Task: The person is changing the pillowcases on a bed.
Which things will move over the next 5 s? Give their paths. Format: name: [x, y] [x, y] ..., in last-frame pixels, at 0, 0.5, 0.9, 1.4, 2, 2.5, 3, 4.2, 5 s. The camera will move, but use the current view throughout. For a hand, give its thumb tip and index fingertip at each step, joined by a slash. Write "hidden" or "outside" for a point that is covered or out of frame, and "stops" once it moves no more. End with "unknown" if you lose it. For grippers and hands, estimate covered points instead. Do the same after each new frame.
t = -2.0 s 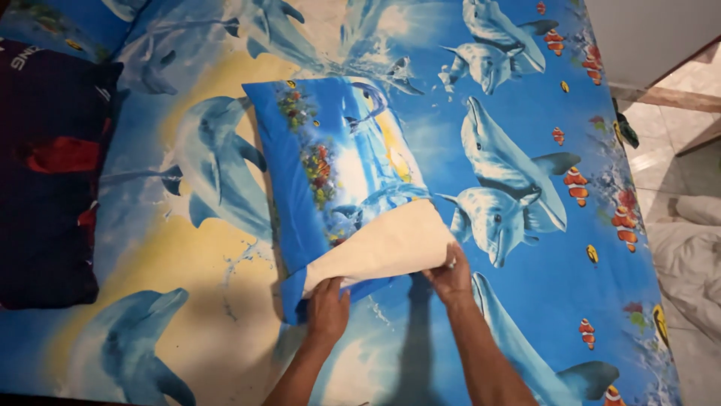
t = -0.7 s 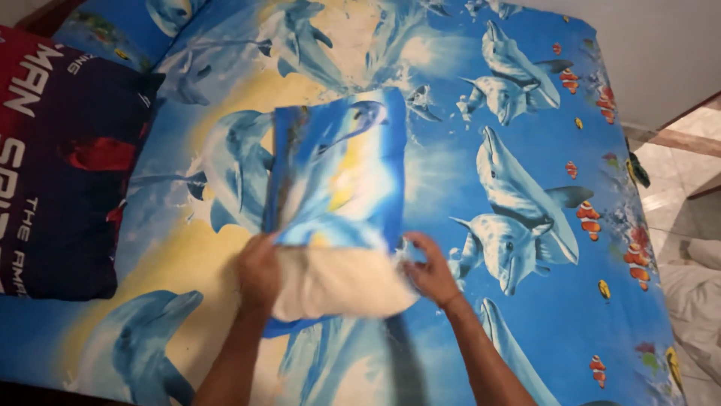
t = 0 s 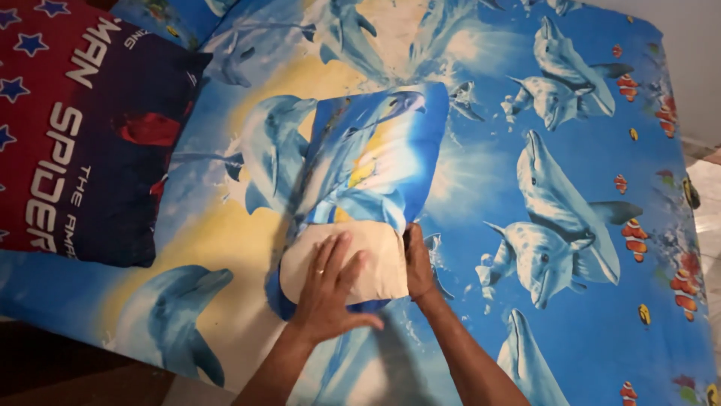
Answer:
blue dolphin pillowcase: [372, 164] [383, 169] [410, 191] [401, 184] [412, 194] [401, 229] [434, 250] [415, 215] [452, 204]
cream pillow: [349, 262] [353, 272] [418, 285] [405, 271] [429, 305] [501, 330] hidden hidden hidden
left hand: [368, 291]/[353, 243] [415, 271]/[411, 243] [372, 259]/[363, 241] [334, 242]/[332, 236] [373, 281]/[379, 269] [417, 281]/[414, 263] [442, 241]/[438, 244] [345, 193]/[339, 189] [363, 213]/[366, 202]
right hand: [391, 241]/[400, 229] [436, 250]/[432, 239] [502, 288]/[504, 280] [502, 266]/[500, 259] [419, 292]/[413, 282] [398, 252]/[396, 239] [447, 274]/[450, 252] [431, 261]/[449, 223] [421, 245]/[458, 203]

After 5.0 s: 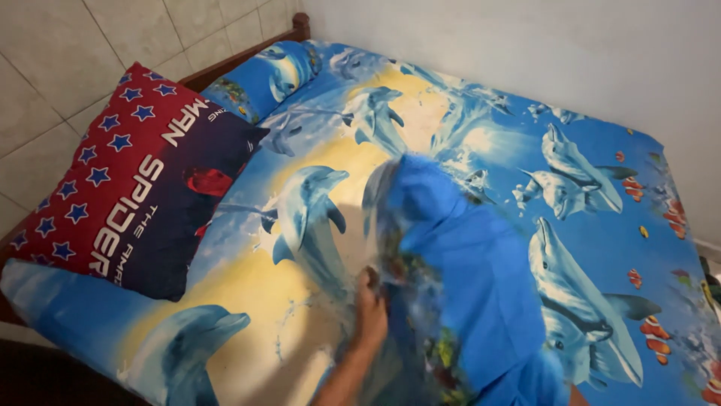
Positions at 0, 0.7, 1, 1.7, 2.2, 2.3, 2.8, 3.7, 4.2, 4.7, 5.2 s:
blue dolphin pillowcase: [462, 282] [413, 277] [410, 284] [412, 285] [409, 365] [411, 366] [337, 374] [404, 346] [376, 375] outside [392, 369]
cream pillow: hidden [502, 369] [478, 398] [452, 378] [432, 300] [436, 297] [376, 305] [369, 290] [348, 311] [356, 330] [318, 323]
left hand: [377, 282]/[381, 271] [428, 388]/[420, 344] outside/[412, 399] [371, 362]/[369, 353] [326, 258]/[332, 247] [340, 263]/[345, 246] [413, 377]/[409, 366] [435, 317]/[414, 313] [415, 343]/[406, 342] [426, 390]/[425, 360] [439, 351]/[429, 331]
right hand: [430, 320]/[468, 282] [441, 365]/[490, 337] [521, 364]/[550, 357] [534, 313]/[533, 321] [563, 240]/[558, 258] [567, 238]/[553, 254] [506, 232]/[491, 232] [475, 333]/[462, 294] [448, 335]/[435, 318] [445, 326]/[448, 311] [441, 315]/[455, 346]

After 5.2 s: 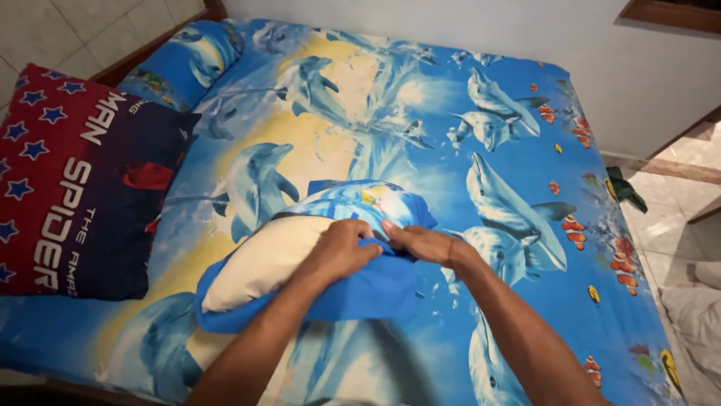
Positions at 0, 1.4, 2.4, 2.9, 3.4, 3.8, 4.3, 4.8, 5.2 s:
blue dolphin pillowcase: [349, 282] [365, 209] [354, 200] [361, 269] [353, 237] [367, 293] [360, 262] [371, 249] [376, 249]
cream pillow: [276, 257] [329, 259] [310, 245] [294, 267] [326, 276] [354, 257] [415, 215] hidden hidden
left hand: [382, 252]/[373, 241] [392, 250]/[394, 229] [369, 249]/[366, 229] [372, 253]/[371, 245] [360, 314]/[356, 305] [339, 301]/[333, 291] [347, 245]/[341, 230] [333, 236]/[329, 226] [359, 246]/[350, 235]
right hand: [386, 231]/[403, 256] [408, 164]/[424, 181] [391, 231]/[371, 215] [360, 243]/[342, 234] [386, 262]/[364, 244] [410, 245]/[389, 231] [352, 231]/[344, 229] [384, 267]/[384, 266] [401, 249]/[416, 262]

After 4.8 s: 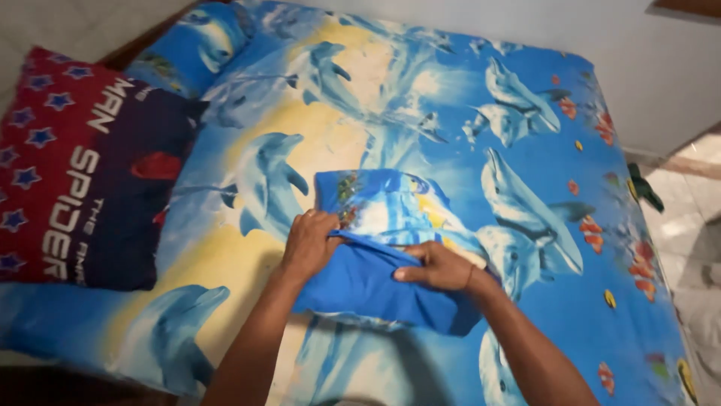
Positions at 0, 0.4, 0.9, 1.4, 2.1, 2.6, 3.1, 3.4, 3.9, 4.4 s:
blue dolphin pillowcase: [383, 254] [388, 254] [386, 259] [391, 262] [356, 240] [360, 247] [358, 252] [356, 254] [355, 256] [375, 253]
left hand: [345, 239]/[340, 228] [370, 250]/[362, 237] [372, 259]/[369, 250] [368, 243]/[367, 245] [376, 271]/[393, 254] [382, 298]/[395, 258] [375, 303]/[393, 265] [398, 313]/[403, 264] [395, 234]/[390, 216] [326, 211]/[336, 203]
right hand: [397, 274]/[396, 271] [414, 255]/[429, 268] [439, 264]/[453, 268] [444, 241]/[444, 245] [419, 210]/[423, 212] [420, 242]/[419, 238] [424, 260]/[427, 245] [428, 243]/[432, 242] [420, 208]/[427, 205] [442, 211]/[439, 203]

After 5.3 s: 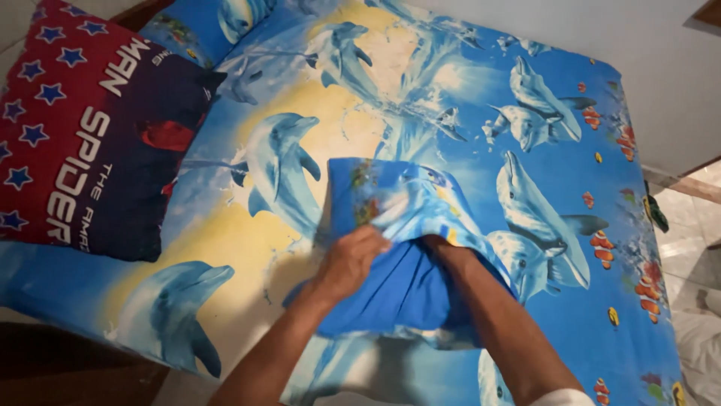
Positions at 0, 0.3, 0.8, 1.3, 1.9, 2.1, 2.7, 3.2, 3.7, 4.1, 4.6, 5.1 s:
blue dolphin pillowcase: [400, 248] [399, 250] [418, 247] [428, 222] [424, 210] [431, 220] [393, 268] [397, 253] [399, 270] [425, 228] [416, 209] [419, 271]
left hand: [376, 242]/[383, 243] [349, 260]/[349, 245] [319, 211]/[329, 191] [341, 234]/[342, 199] [326, 210]/[321, 201] [351, 231]/[349, 223] [294, 324]/[292, 320] [342, 247]/[333, 225] [317, 269]/[299, 257] [288, 202]/[279, 195] [417, 293]/[427, 249] [416, 327]/[434, 295]
right hand: [375, 240]/[376, 227] [406, 228]/[406, 213] [506, 268]/[504, 252] [515, 217]/[516, 202] [535, 192]/[557, 192] [550, 201]/[554, 203] [380, 147]/[396, 114] [370, 249]/[377, 223] [514, 308]/[521, 322] [582, 249]/[568, 261] [534, 218]/[518, 220] [558, 328]/[567, 330]

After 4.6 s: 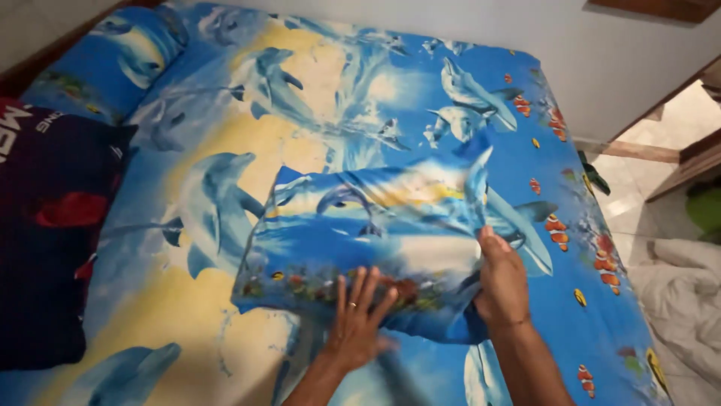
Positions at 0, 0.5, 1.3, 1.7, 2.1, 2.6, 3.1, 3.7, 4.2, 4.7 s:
blue dolphin pillowcase: [366, 246] [388, 300] [384, 307] [398, 280] [397, 263] [407, 261] [385, 286] [382, 281] stops
left hand: [386, 334]/[386, 287] [394, 368]/[405, 329] [284, 279]/[266, 273] [281, 337]/[267, 283] [264, 291]/[271, 275] [222, 231]/[226, 226] [213, 198]/[214, 201] [251, 305]/[250, 294] [306, 279]/[290, 251] [331, 241]/[313, 218]
right hand: [487, 232]/[471, 236] [536, 325]/[545, 325] [495, 330]/[513, 327] [511, 388]/[518, 323] [546, 311]/[554, 292] [622, 275]/[621, 270] [581, 236]/[572, 231] [509, 325]/[511, 313] [467, 292]/[481, 270] [429, 256]/[439, 234]

